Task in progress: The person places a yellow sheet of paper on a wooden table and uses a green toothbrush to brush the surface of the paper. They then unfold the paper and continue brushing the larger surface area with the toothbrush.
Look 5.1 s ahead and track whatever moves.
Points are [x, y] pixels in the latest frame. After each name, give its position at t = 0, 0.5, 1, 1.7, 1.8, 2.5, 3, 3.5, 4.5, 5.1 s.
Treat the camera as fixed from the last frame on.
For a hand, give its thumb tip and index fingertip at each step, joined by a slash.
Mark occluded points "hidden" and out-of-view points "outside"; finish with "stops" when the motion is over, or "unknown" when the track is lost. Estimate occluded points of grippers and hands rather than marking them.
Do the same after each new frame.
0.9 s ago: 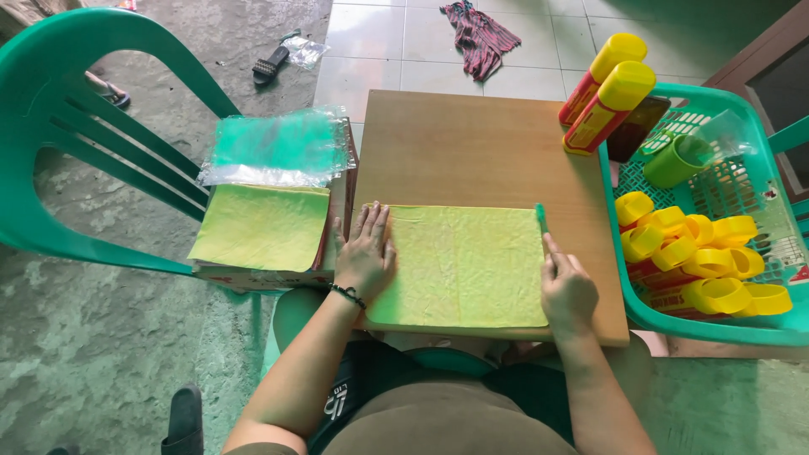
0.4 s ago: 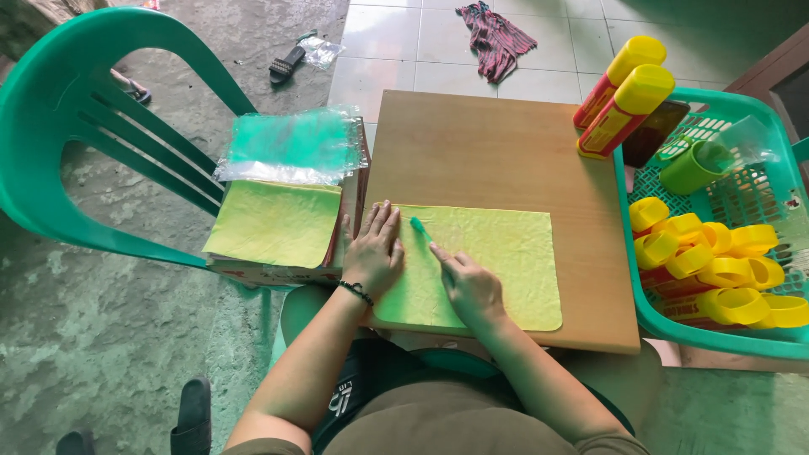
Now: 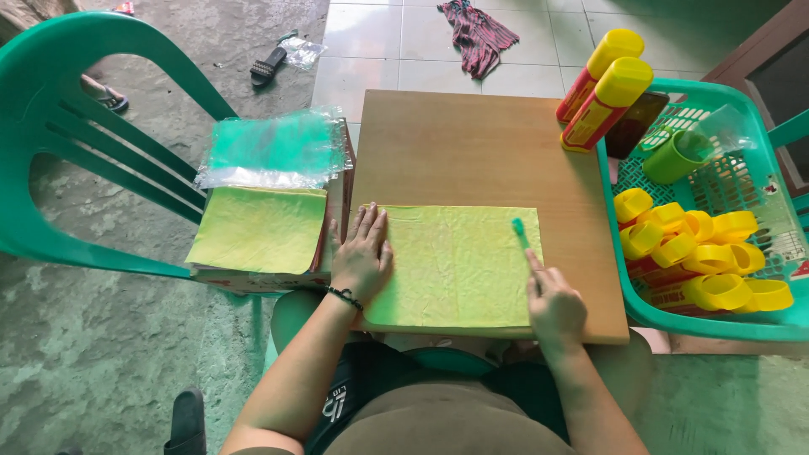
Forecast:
green toothbrush: [528, 252] [411, 266] [477, 261] [512, 264] [460, 272] [517, 280] [479, 285] [497, 295] [487, 307] [455, 309]
left hand: [388, 248]/[386, 213] [388, 247]/[386, 213] [388, 248]/[386, 213] [389, 247]/[386, 213] [389, 247]/[387, 212] [388, 246]/[386, 213] [404, 274]/[390, 236] [402, 275]/[390, 236] [402, 276]/[391, 245] [402, 274]/[392, 245]
right hand: [531, 284]/[525, 250] [429, 292]/[412, 271] [485, 292]/[474, 263] [517, 298]/[507, 266] [473, 304]/[460, 279] [525, 314]/[517, 282] [491, 320]/[479, 289] [507, 330]/[499, 301] [506, 345]/[495, 313] [482, 341]/[471, 316]

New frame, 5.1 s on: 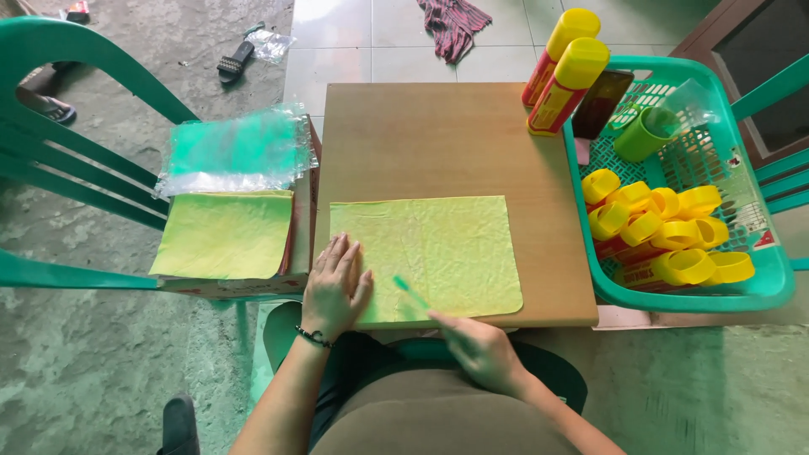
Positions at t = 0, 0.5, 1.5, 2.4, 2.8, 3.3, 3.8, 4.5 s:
green toothbrush: [423, 305] [519, 279] [512, 234] [460, 223] [495, 223] [437, 237] [558, 237] [551, 255]
left hand: [369, 272]/[358, 243] [370, 271]/[360, 243] [362, 265]/[353, 228] [376, 245]/[359, 209] [375, 244]/[359, 209] [377, 243]/[360, 208] [375, 244]/[357, 207] [331, 207]/[339, 213]
right hand: [452, 334]/[439, 311] [531, 317]/[526, 289] [521, 268]/[518, 241] [474, 256]/[464, 226] [505, 259]/[497, 226] [453, 274]/[442, 244] [556, 260]/[561, 243] [355, 327]/[347, 315]

